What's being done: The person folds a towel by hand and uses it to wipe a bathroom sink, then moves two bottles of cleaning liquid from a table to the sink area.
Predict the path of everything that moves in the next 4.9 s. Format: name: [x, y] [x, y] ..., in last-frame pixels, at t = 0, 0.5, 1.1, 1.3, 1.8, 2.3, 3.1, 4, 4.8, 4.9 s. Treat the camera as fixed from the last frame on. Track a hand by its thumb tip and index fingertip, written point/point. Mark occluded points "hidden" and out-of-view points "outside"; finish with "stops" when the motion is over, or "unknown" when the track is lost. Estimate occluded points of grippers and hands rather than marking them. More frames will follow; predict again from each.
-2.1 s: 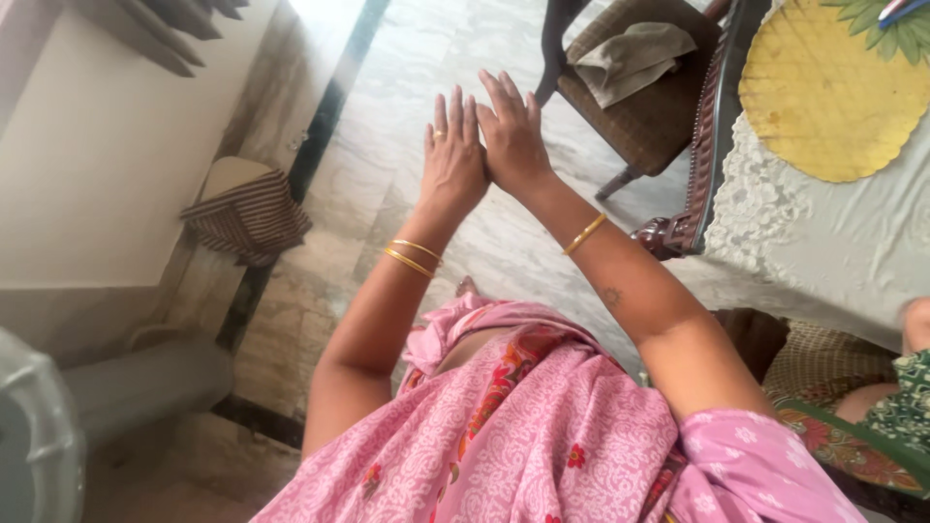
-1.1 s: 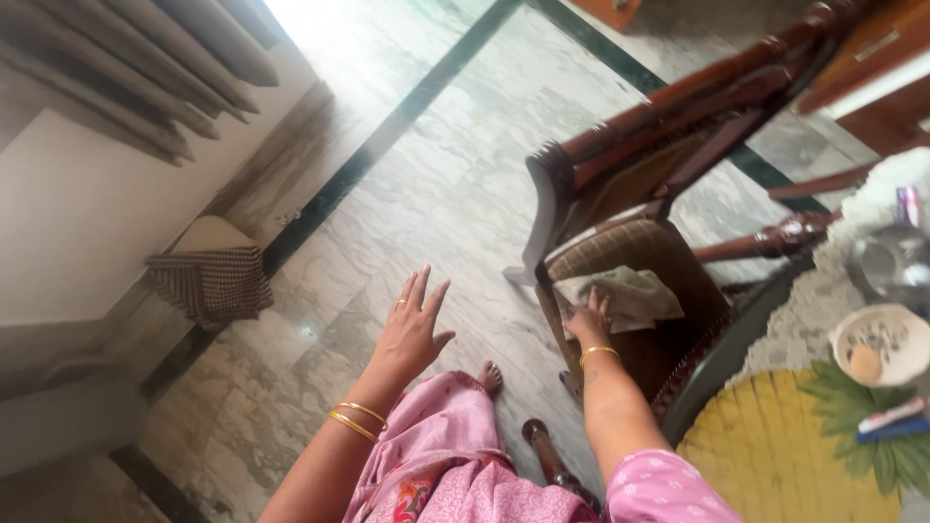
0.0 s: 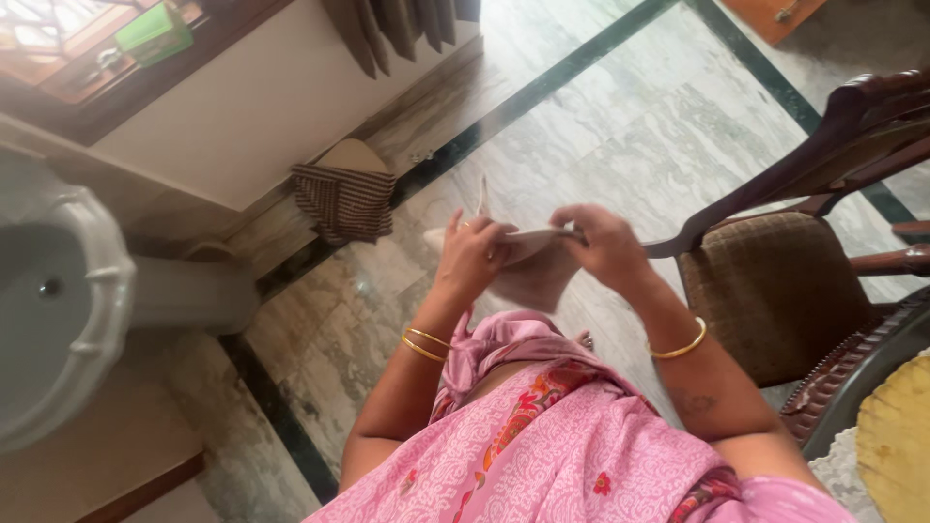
beige hand towel: [529, 264] [534, 214] [507, 254] [522, 197] [490, 258] [472, 193] [481, 218] [478, 219] [539, 197] [556, 188]
left hand: [505, 248]/[513, 231] [416, 238]/[413, 225] [373, 203]/[365, 182] [409, 203]/[405, 177] [479, 214]/[475, 183] [484, 216]/[475, 183] [484, 220]/[484, 187] [481, 218]/[478, 196] [458, 232]/[454, 215] [442, 236]/[439, 218]
right hand: [568, 238]/[561, 220] [644, 151]/[653, 158] [676, 138]/[708, 133] [647, 154]/[680, 144] [527, 214]/[539, 189] [517, 231]/[490, 214] [498, 228]/[500, 189] [507, 220]/[503, 187] [623, 82]/[636, 77] [673, 65]/[694, 59]

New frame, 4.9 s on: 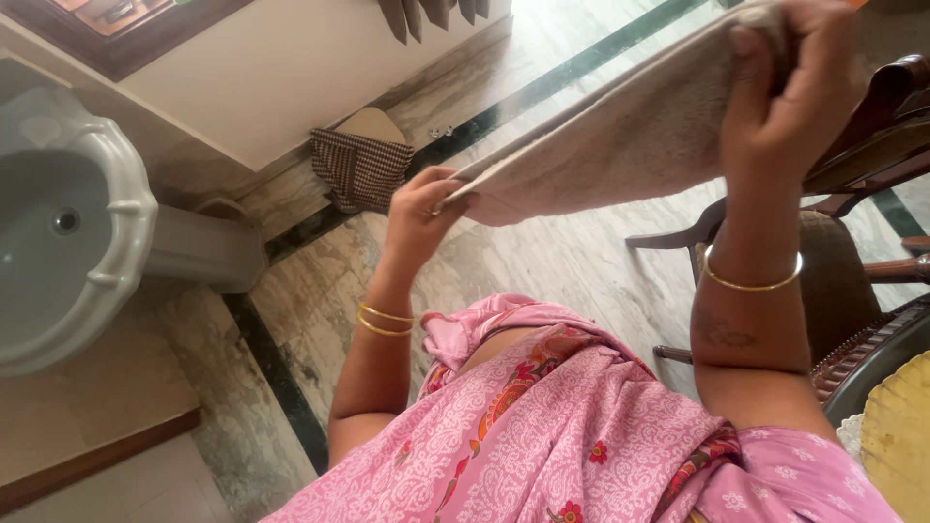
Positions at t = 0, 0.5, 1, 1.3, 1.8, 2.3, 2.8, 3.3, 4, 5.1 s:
beige hand towel: [618, 138] [599, 142] [521, 243] [518, 234] [555, 196] [515, 244] [556, 237] [591, 186] [570, 163] [538, 228]
left hand: [474, 200]/[475, 180] [443, 173]/[431, 155] [535, 208]/[519, 159] [520, 217]/[508, 183] [488, 213]/[487, 191] [504, 212]/[502, 200] [519, 226]/[512, 225] [470, 216]/[462, 217] [553, 265]/[526, 178] [521, 190]/[535, 169]
right hand: [738, 33]/[755, 31] [781, 63]/[793, 70] [525, 208]/[526, 176] [536, 189]/[550, 175] [622, 133]/[626, 138] [512, 232]/[515, 205] [554, 170]/[553, 170] [671, 100]/[677, 112] [608, 114]/[605, 88] [539, 176]/[541, 165]

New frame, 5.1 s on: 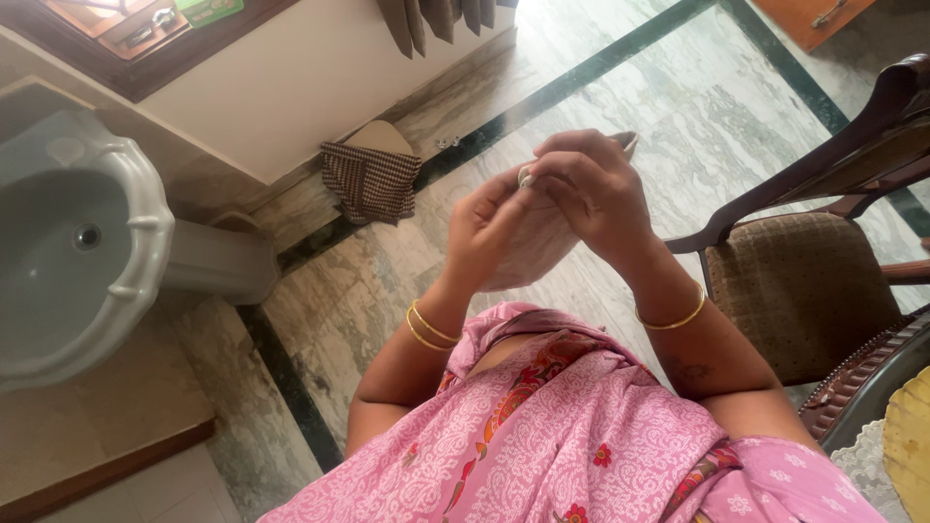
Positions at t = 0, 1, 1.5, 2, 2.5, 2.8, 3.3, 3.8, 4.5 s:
beige hand towel: [538, 230] [532, 205] [532, 211] [608, 158] [565, 203] [568, 197] [590, 181] [575, 187] [576, 214]
left hand: [520, 192]/[534, 170] [524, 195]/[529, 155] [522, 194]/[523, 142] [501, 207]/[509, 192] [526, 210]/[524, 193] [510, 210]/[507, 198] [485, 212]/[480, 201] [429, 184]/[420, 158] [451, 166]/[450, 158]
right hand: [536, 178]/[536, 167] [550, 174]/[549, 169] [548, 179]/[542, 164] [650, 111]/[653, 109] [587, 155]/[583, 147] [612, 135]/[608, 134] [670, 100]/[677, 106] [738, 101]/[746, 106] [703, 175]/[710, 179]

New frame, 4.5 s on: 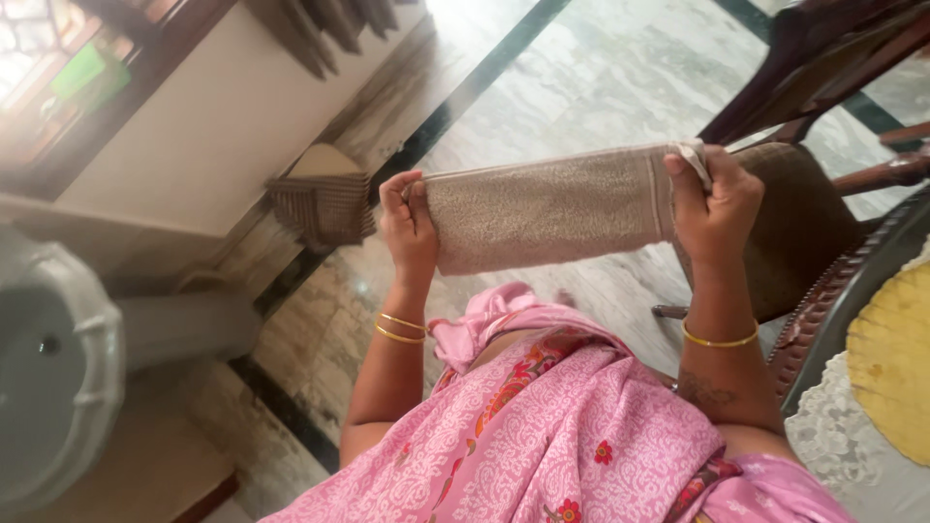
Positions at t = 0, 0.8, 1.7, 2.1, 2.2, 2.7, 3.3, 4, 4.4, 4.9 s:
beige hand towel: [552, 212] [657, 225] outside [353, 475] [360, 452] [328, 403] outside outside outside outside
left hand: [418, 184]/[414, 175] [504, 267]/[498, 259] [377, 460]/[366, 448] [346, 439]/[336, 429] [339, 426]/[330, 416] [298, 407]/[289, 401] outside outside outside outside
right hand: [670, 155]/[677, 157] [617, 180]/[603, 189] [377, 416]/[373, 406] [407, 305]/[417, 309] [418, 276]/[430, 283] [392, 229]/[398, 235] [120, 405]/[117, 391] outside outside outside

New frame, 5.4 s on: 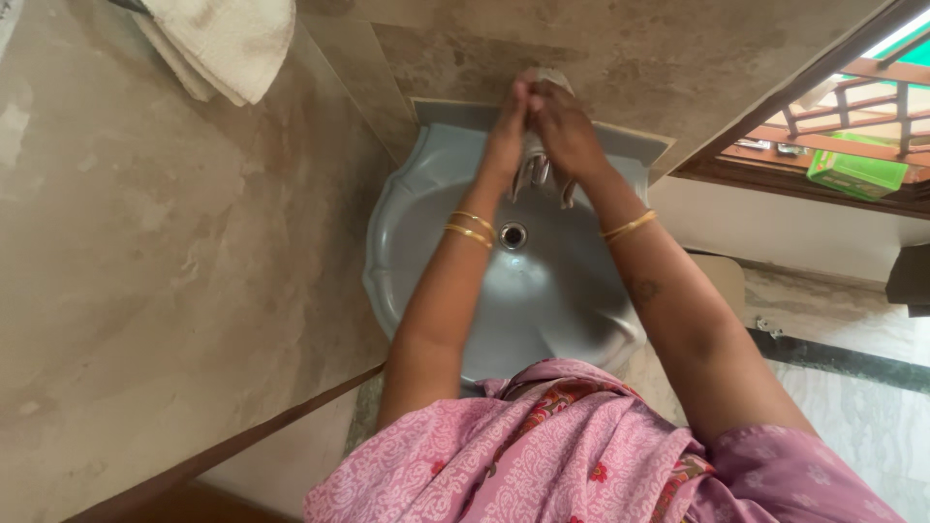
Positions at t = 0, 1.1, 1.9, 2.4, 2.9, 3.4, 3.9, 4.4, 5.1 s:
beige hand towel: [546, 134] [540, 138] [460, 26] stops
left hand: [513, 92]/[522, 70] [551, 105]/[537, 73] [842, 261]/[914, 231] outside outside outside outside outside outside
right hand: [545, 102]/[540, 88] [548, 118]/[546, 92] [828, 298]/[862, 259] outside outside outside outside outside outside

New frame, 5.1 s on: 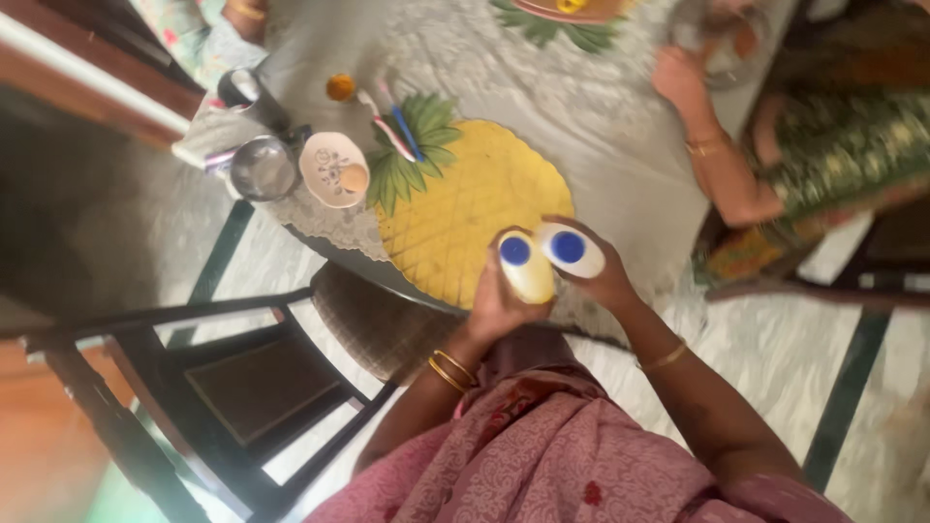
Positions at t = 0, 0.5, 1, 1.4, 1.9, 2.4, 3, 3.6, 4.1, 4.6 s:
nearly full yellow cleaner bottle with blue cap: [525, 269] outside outside outside outside outside outside outside outside outside
mostly empty whitish cleaner bottle with blue cap: [573, 253] outside outside outside outside outside outside outside outside outside
left hand: [553, 298]/[520, 227] outside outside outside outside outside outside outside outside outside
right hand: [551, 263]/[555, 226] outside outside outside outside outside outside outside outside outside

